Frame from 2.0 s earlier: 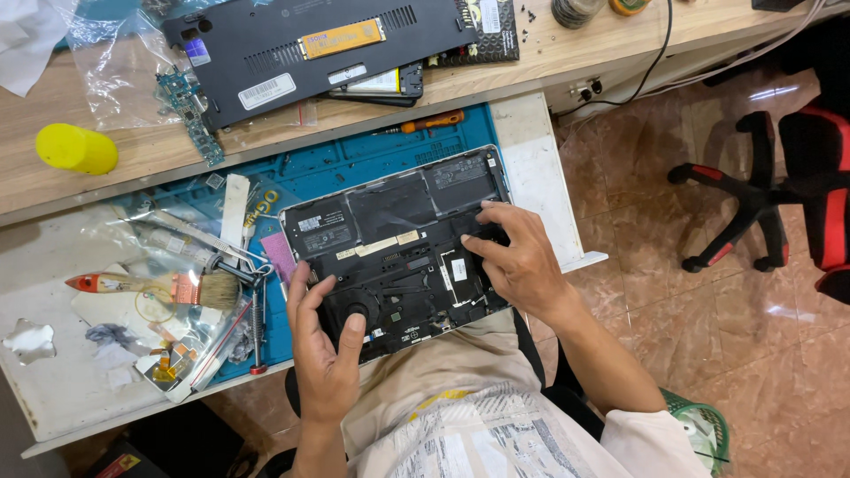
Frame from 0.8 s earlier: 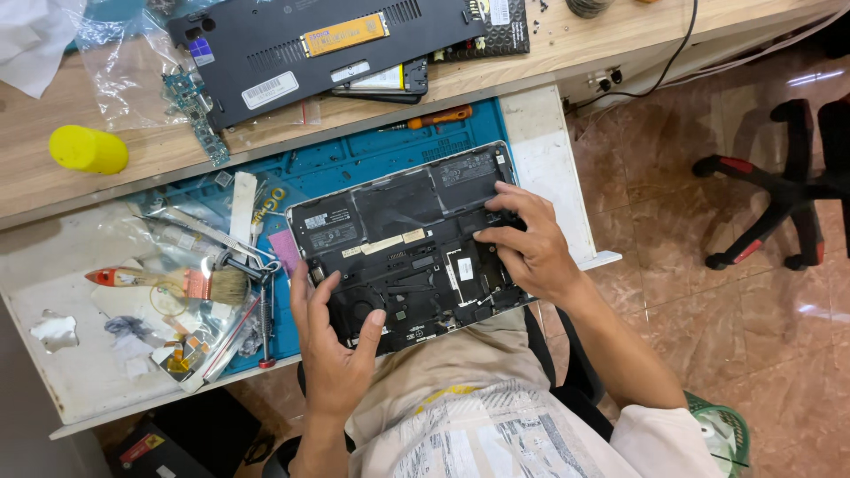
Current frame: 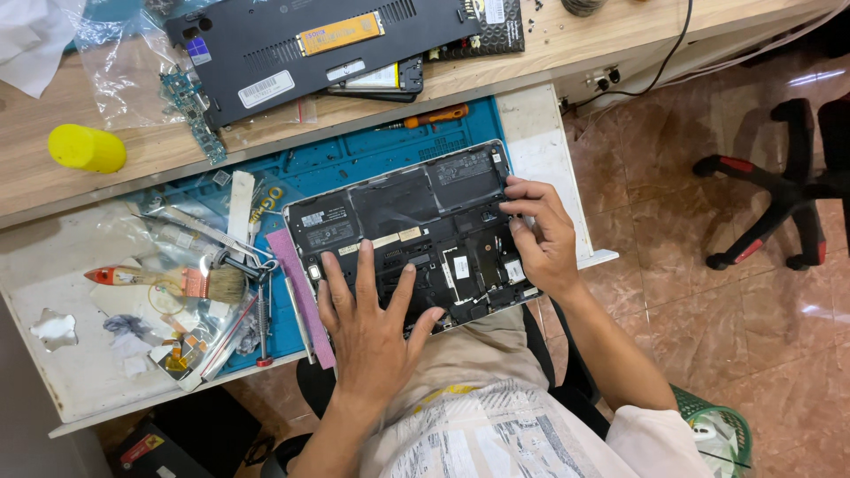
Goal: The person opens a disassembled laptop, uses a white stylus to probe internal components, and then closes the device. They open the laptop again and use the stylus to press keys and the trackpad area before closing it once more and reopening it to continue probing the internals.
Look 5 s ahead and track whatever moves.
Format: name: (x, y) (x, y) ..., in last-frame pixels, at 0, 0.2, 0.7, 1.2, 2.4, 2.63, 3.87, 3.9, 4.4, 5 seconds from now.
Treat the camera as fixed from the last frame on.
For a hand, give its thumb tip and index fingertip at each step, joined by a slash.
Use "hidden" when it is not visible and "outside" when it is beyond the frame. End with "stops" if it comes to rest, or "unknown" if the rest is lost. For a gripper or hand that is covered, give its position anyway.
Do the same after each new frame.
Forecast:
silver laptop with black lid: (414, 247) (411, 246) (411, 244) (413, 245) (418, 253) (411, 262) (439, 306) (437, 304) (429, 302) (413, 283)
left hand: (440, 311)/(411, 269) (434, 314)/(417, 268) (436, 316)/(410, 266) (440, 319)/(418, 264) (317, 272)/(255, 241) (313, 272)/(256, 226) (381, 427)/(313, 367) (387, 426)/(318, 366) (398, 401)/(321, 358) (384, 381)/(312, 349)
right hand: (518, 219)/(503, 209) (515, 220)/(500, 211) (532, 207)/(518, 203) (533, 207)/(521, 188) (515, 202)/(542, 147) (521, 199)/(538, 147) (594, 330)/(556, 273) (588, 328)/(557, 268) (524, 289)/(534, 255) (509, 270)/(522, 232)

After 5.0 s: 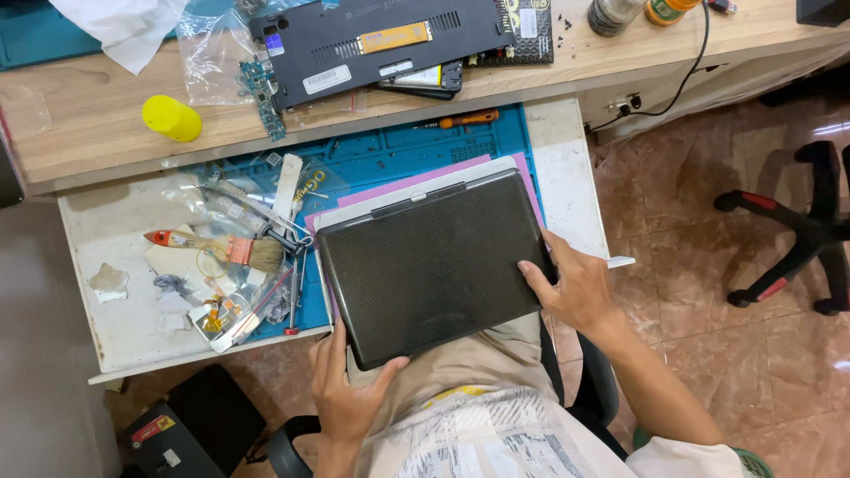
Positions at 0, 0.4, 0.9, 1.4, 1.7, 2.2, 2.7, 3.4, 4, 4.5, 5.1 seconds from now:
silver laptop with black lid: (436, 268) (435, 265) (433, 263) (430, 260) (435, 260) (440, 262) (439, 263) (439, 260) (449, 257) (431, 209) (429, 205)
left hand: (402, 359)/(338, 320) (397, 357)/(346, 334) (394, 355)/(345, 333) (390, 352)/(346, 330) (388, 351)/(348, 327) (385, 353)/(339, 330) (381, 356)/(340, 334) (378, 351)/(340, 343) (376, 348)/(356, 329) (372, 351)/(361, 333) (419, 317)/(391, 280)
right hand: (527, 264)/(541, 229) (524, 266)/(539, 232) (523, 281)/(544, 246) (559, 263)/(563, 224) (562, 273)/(567, 230) (439, 340)/(432, 324) (437, 350)/(420, 320) (414, 356)/(404, 320) (420, 321)/(406, 300) (369, 108)/(418, 115) (436, 224)/(435, 214)

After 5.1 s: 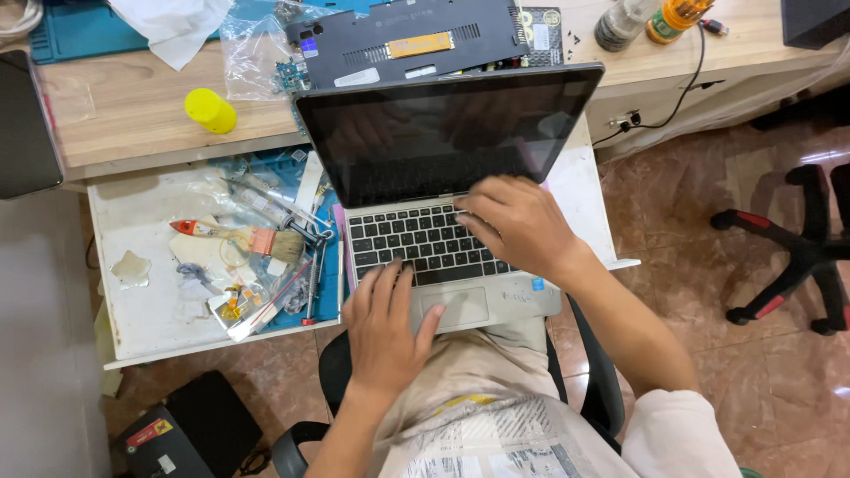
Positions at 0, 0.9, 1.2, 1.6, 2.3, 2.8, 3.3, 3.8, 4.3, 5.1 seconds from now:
white pen-like stylus tool: (340, 280) (442, 289) (549, 245) (560, 208) (556, 195) (554, 211) (445, 214) (446, 212) (452, 198) (472, 212)
left hand: (439, 306)/(413, 271) (438, 319)/(435, 315) (513, 286)/(493, 240) (509, 240)/(486, 196) (512, 233)/(491, 194) (411, 231)/(381, 207) (400, 220)/(368, 211) (401, 221)/(373, 212) (412, 224)/(386, 210) (419, 227)/(390, 218)
right hand: (459, 216)/(459, 206) (446, 282)/(439, 280) (535, 222)/(536, 208) (549, 195)/(547, 188) (544, 185)/(543, 183) (533, 197)/(530, 190) (434, 204)/(422, 197) (427, 202)/(418, 198) (433, 196)/(428, 197) (455, 202)/(446, 196)

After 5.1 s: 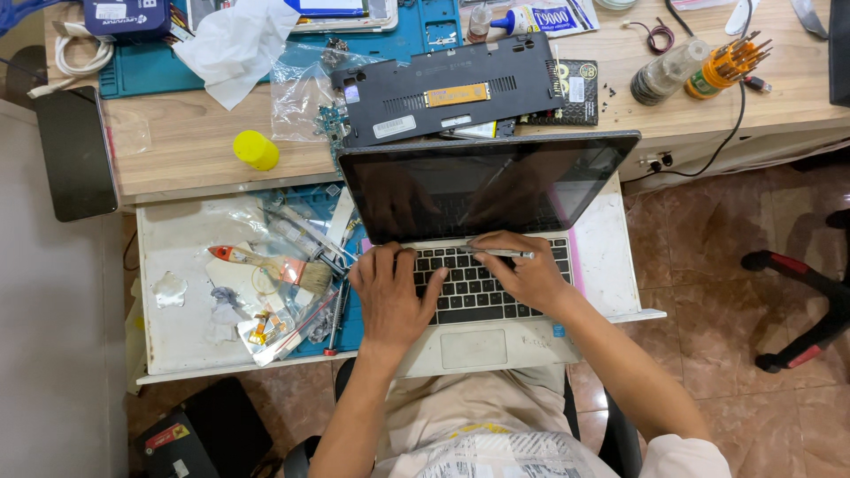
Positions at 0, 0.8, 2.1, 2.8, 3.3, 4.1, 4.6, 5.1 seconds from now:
white pen-like stylus tool: (495, 252) (493, 232) (503, 230) (504, 231) (506, 231) (481, 237) (551, 242) (571, 315)
left hand: (443, 273)/(415, 261) (456, 273)/(432, 249) (475, 273)/(445, 249) (476, 264)/(442, 253) (456, 258)/(421, 262) (459, 264)/(425, 254) (454, 258)/(430, 248) (449, 261)/(429, 255)
right hand: (481, 250)/(472, 244) (480, 232)/(475, 238) (493, 229)/(485, 241) (494, 230)/(485, 242) (494, 231)/(485, 241) (470, 232)/(458, 237) (530, 237)/(514, 234) (557, 310)/(543, 306)

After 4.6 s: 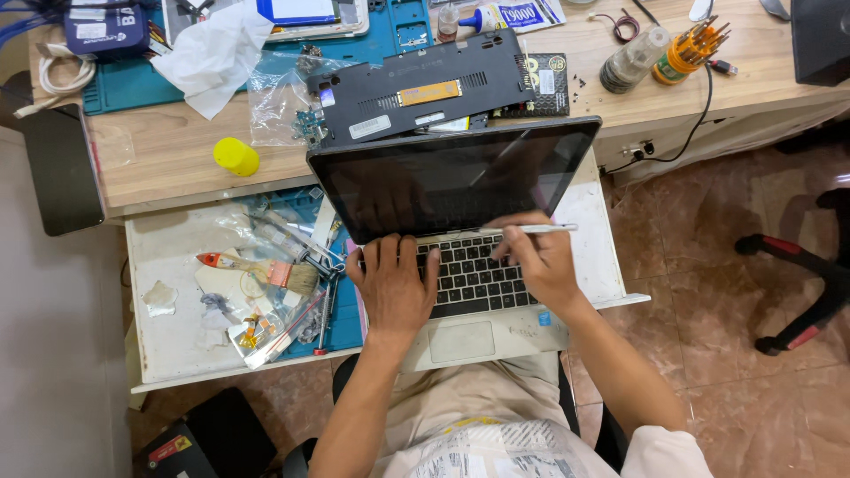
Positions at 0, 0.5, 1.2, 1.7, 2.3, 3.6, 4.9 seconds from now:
white pen-like stylus tool: (527, 230) (554, 302) (553, 302) (547, 300) (547, 303) (528, 320) (528, 340)
left hand: (436, 251)/(412, 243) (431, 255)/(412, 250) (371, 272)/(366, 263) (372, 266)/(366, 264) (387, 279)/(378, 271) (397, 292)/(369, 266) (397, 295)/(367, 268)
right hand: (507, 227)/(492, 224) (540, 298)/(527, 295) (535, 298)/(525, 295) (533, 301)/(519, 296) (532, 302)/(521, 298) (508, 323)/(504, 314) (509, 337)/(507, 335)

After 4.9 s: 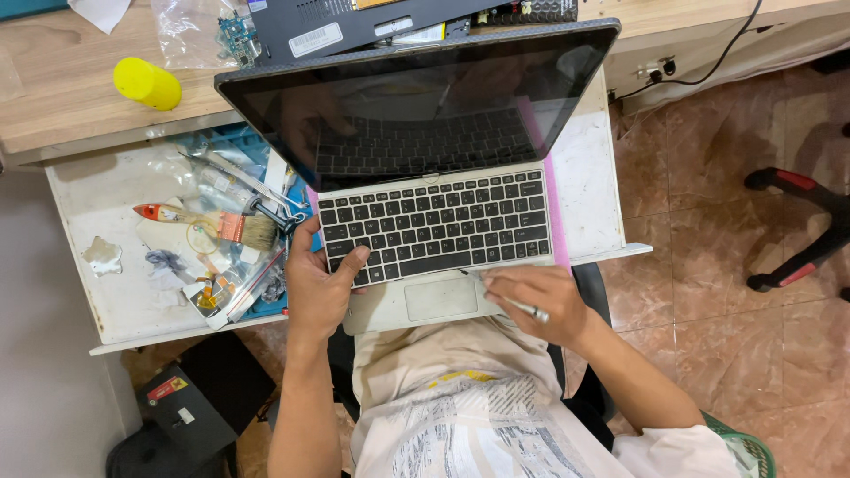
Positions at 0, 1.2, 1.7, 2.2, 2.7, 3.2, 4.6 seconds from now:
white pen-like stylus tool: (510, 299) (531, 269) (526, 299) (559, 269) (563, 271) (573, 263) (629, 213)
left hand: (364, 250)/(330, 218) (363, 249)/(338, 229) (360, 246)/(337, 228) (366, 248)/(340, 229) (335, 241)/(337, 231) (330, 242)/(326, 221) (386, 200)/(348, 199)
right hand: (490, 296)/(487, 293) (513, 268)/(507, 266) (507, 295)/(501, 293) (538, 269)/(533, 263) (541, 271)/(534, 267) (553, 265)/(546, 260) (616, 209)/(612, 200)

